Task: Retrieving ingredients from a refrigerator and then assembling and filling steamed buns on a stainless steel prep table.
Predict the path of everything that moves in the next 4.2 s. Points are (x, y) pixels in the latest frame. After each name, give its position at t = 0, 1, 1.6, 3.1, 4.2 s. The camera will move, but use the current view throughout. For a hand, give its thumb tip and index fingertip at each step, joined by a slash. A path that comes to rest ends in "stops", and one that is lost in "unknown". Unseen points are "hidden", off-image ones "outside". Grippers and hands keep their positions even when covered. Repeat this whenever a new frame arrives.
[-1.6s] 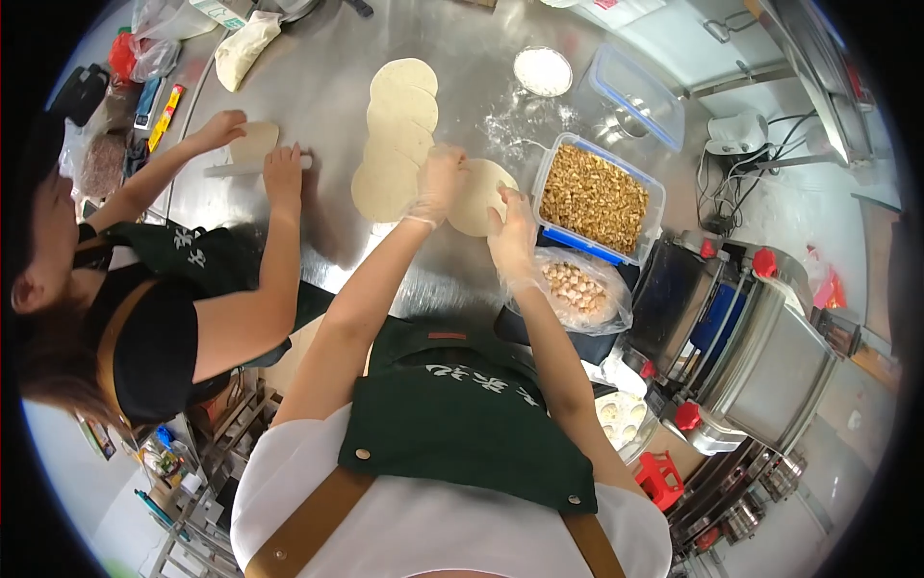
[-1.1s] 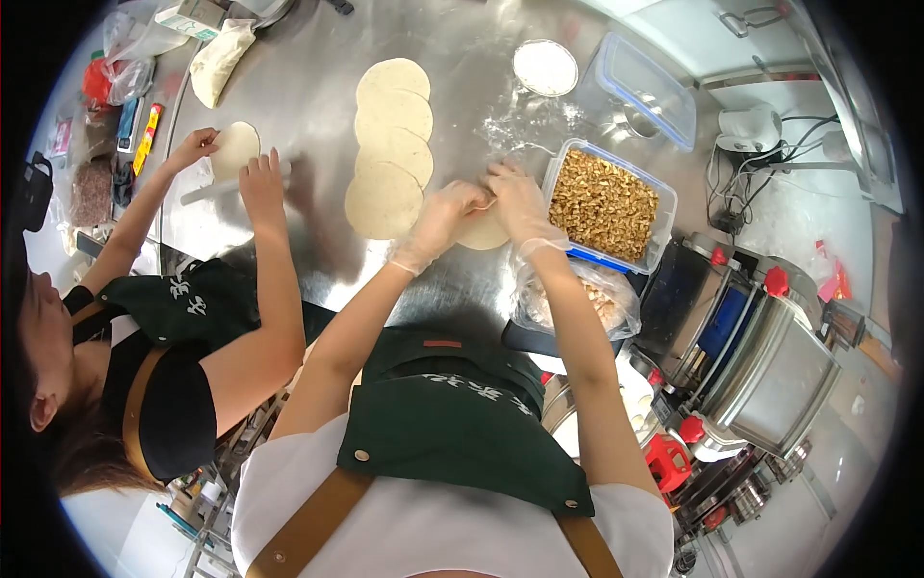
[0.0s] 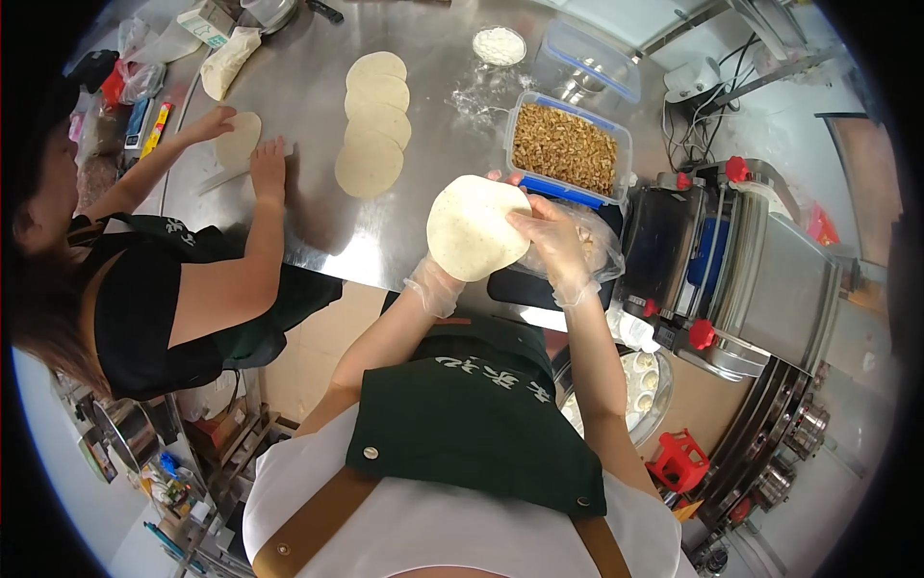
round dough wrapper: (476, 227) (493, 231) (469, 234) (546, 148) (540, 156)
left hand: (479, 208)/(509, 181) (482, 203)/(507, 185) (448, 211)/(476, 201) (552, 113)/(577, 114) (529, 124)/(552, 123)
right hand: (512, 216)/(509, 204) (536, 237)/(539, 229) (609, 233)/(610, 216) (564, 157)/(570, 131) (572, 165)/(578, 153)

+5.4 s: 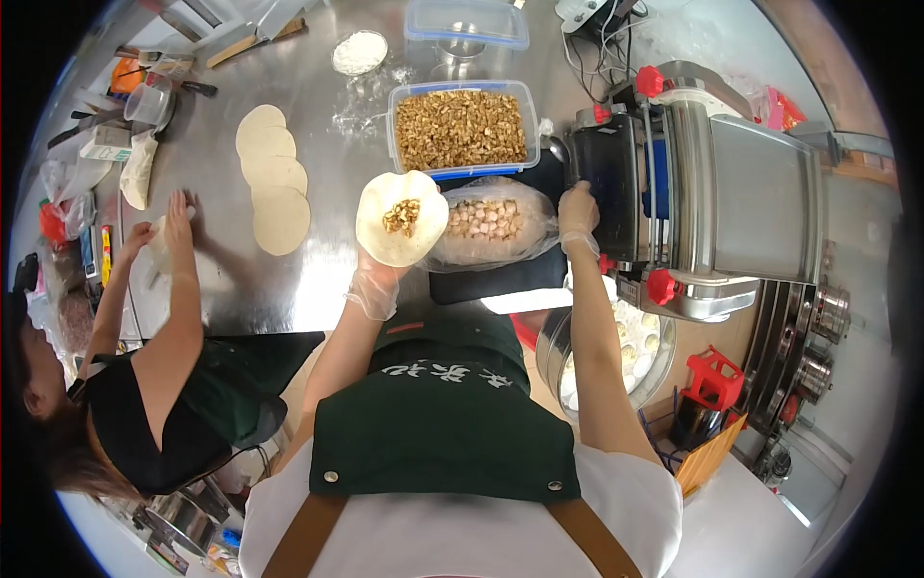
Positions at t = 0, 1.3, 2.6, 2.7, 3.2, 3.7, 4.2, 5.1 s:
round dough wrapper: (401, 218) (406, 248) (470, 222) (467, 221) (413, 225) (409, 226) (441, 216) (462, 210)
metal spoon: (563, 159) (481, 251) (507, 231) (498, 231) (503, 236) (484, 248) (492, 238) (484, 227)
left hand: (377, 191)/(395, 189) (386, 221)/(408, 213) (465, 185)/(486, 189) (460, 188)/(480, 188) (398, 196)/(414, 194) (396, 196)/(415, 194) (429, 186)/(449, 184) (448, 178)/(474, 174)
right hand: (569, 191)/(574, 193) (488, 268)/(481, 248) (502, 293)/(507, 258) (508, 293)/(512, 256) (505, 268)/(511, 239) (492, 269)/(484, 246) (496, 287)/(494, 255) (498, 291)/(496, 255)

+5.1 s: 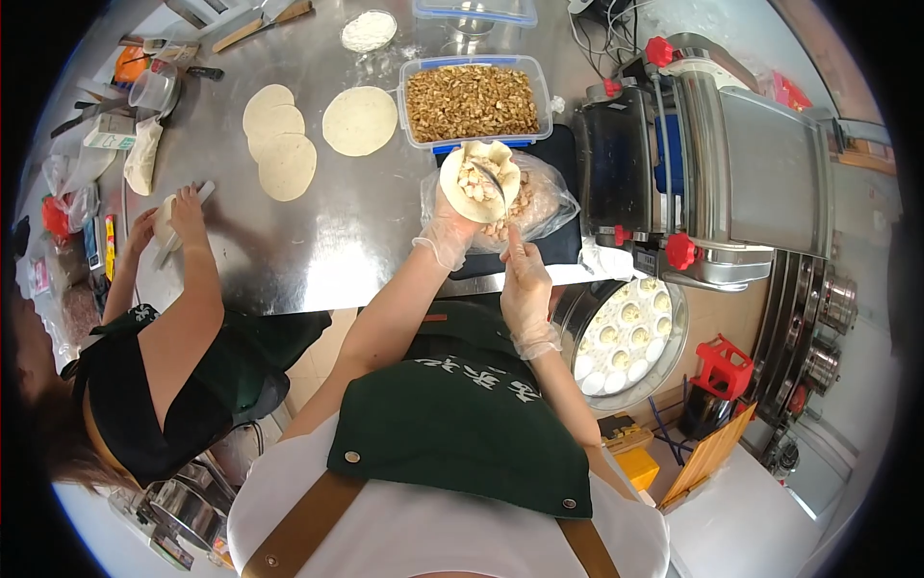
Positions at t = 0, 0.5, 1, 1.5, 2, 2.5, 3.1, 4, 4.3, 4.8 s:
round dough wrapper: (478, 182) (476, 184) (462, 185) (423, 188) (433, 190) (469, 179) (453, 180) (447, 181) stops
metal spoon: (501, 198) (503, 214) (538, 191) (495, 209) (502, 207) (502, 187) hidden hidden hidden hidden
left hand: (464, 149)/(490, 146) (461, 150)/(486, 149) (446, 153)/(466, 149) (406, 156)/(436, 151) (415, 159)/(443, 153) (455, 146)/(477, 144) (435, 147)/(465, 144) (428, 147)/(454, 136) (426, 146)/(457, 135) (432, 150)/(461, 143)
right hand: (515, 264)/(513, 226) (527, 277)/(519, 243) (543, 257)/(541, 218) (503, 240)/(501, 219) (516, 252)/(510, 226) (508, 253)/(512, 213) (470, 205)/(488, 190) (467, 199)/(474, 169) (470, 202)/(467, 180) (454, 220)/(457, 203)

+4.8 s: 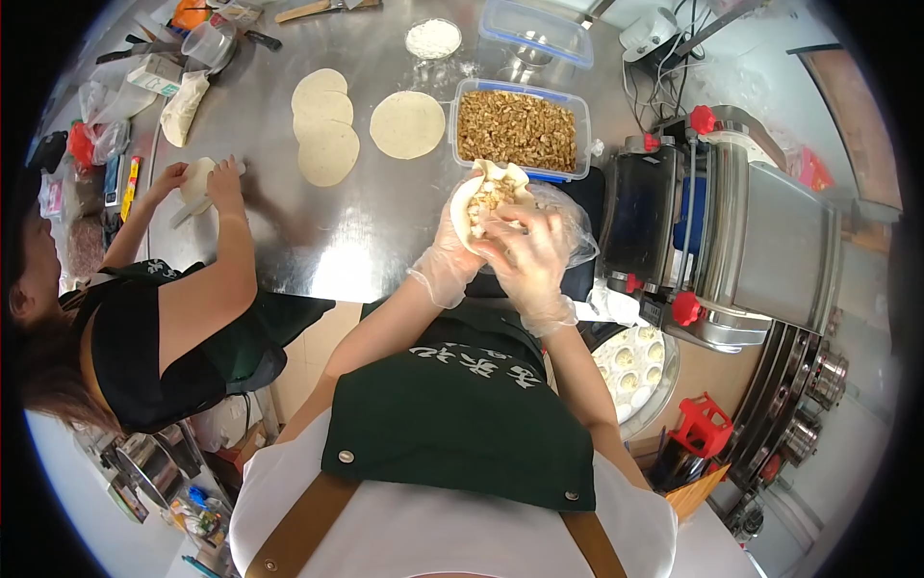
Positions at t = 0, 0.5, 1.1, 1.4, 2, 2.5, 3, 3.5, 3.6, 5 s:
round dough wrapper: (484, 205) (481, 207) (480, 202) (481, 203) (485, 209) (485, 217) (487, 221) (486, 226) (486, 227) (495, 235)
left hand: (477, 171)/(506, 170) (473, 172)/(501, 170) (459, 161)/(500, 159) (457, 158)/(506, 155) (456, 161)/(509, 157) (450, 167)/(508, 164) (453, 172)/(512, 174) (461, 172)/(515, 174) (463, 170)/(521, 166) (489, 183)/(531, 195)
right hand: (486, 241)/(493, 226) (500, 231)/(505, 218) (531, 240)/(536, 228) (526, 242)/(535, 232) (528, 236)/(534, 229) (536, 240)/(542, 219) (536, 245)/(540, 226) (539, 248)/(533, 222) (537, 250)/(535, 229) (538, 251)/(543, 233)

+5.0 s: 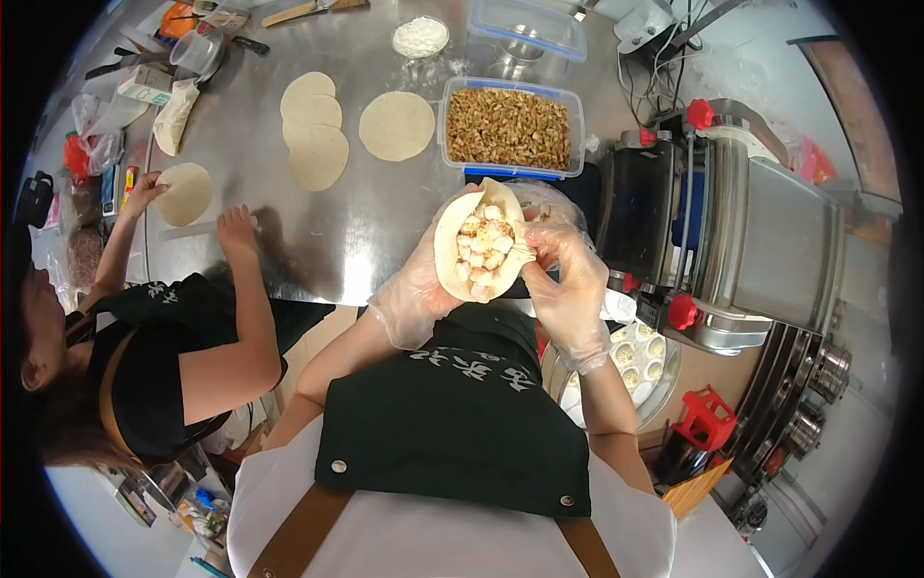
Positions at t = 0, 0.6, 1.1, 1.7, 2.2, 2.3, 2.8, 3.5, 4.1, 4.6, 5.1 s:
round dough wrapper: (481, 241) (488, 253) (480, 264) (481, 267) (482, 263) (481, 263) (483, 257) (487, 251) (484, 254) (496, 245) (486, 235)
left hand: (473, 188)/(517, 198) (479, 199)/(518, 219) (496, 244)/(501, 239) (500, 247)/(500, 250) (500, 248)/(495, 250) (500, 250)/(494, 250) (506, 246)/(502, 246) (510, 243)/(504, 242) (509, 247)/(507, 246) (521, 233)/(516, 219) (500, 243)/(494, 209)
right hand: (525, 256)/(528, 238) (525, 261)/(531, 238) (510, 270)/(520, 249) (503, 279)/(508, 256) (506, 278)/(509, 258) (505, 276)/(510, 252) (508, 274)/(512, 257) (504, 273)/(515, 245) (510, 271)/(513, 260) (513, 265)/(512, 251) (508, 260)/(509, 243)

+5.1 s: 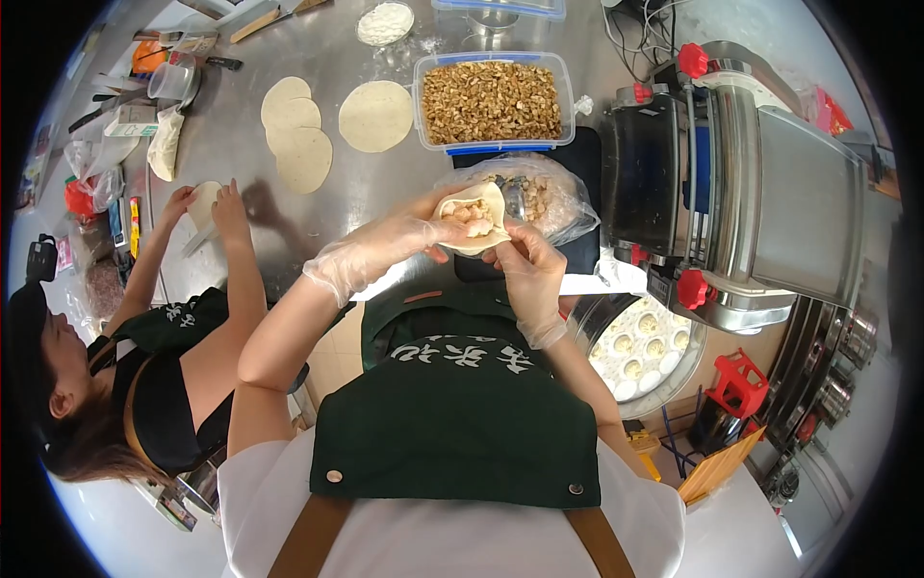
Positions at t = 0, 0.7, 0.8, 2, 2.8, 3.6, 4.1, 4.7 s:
round dough wrapper: (471, 220) (475, 227) (476, 226) (463, 227) (465, 231) (464, 239) (472, 248) (476, 230)
left hand: (477, 231)/(477, 192) (484, 237)/(485, 199) (480, 232)/(484, 197) (473, 248)/(475, 216) (464, 224)/(472, 197) (479, 243)/(485, 219) (482, 245)/(505, 222) (472, 229)/(481, 192)
right hand: (500, 243)/(499, 225) (495, 259)/(502, 238) (496, 258)/(503, 237) (490, 259)/(498, 239) (491, 262)/(496, 241) (489, 268)/(498, 241) (494, 265)/(500, 244) (490, 258)/(497, 239)

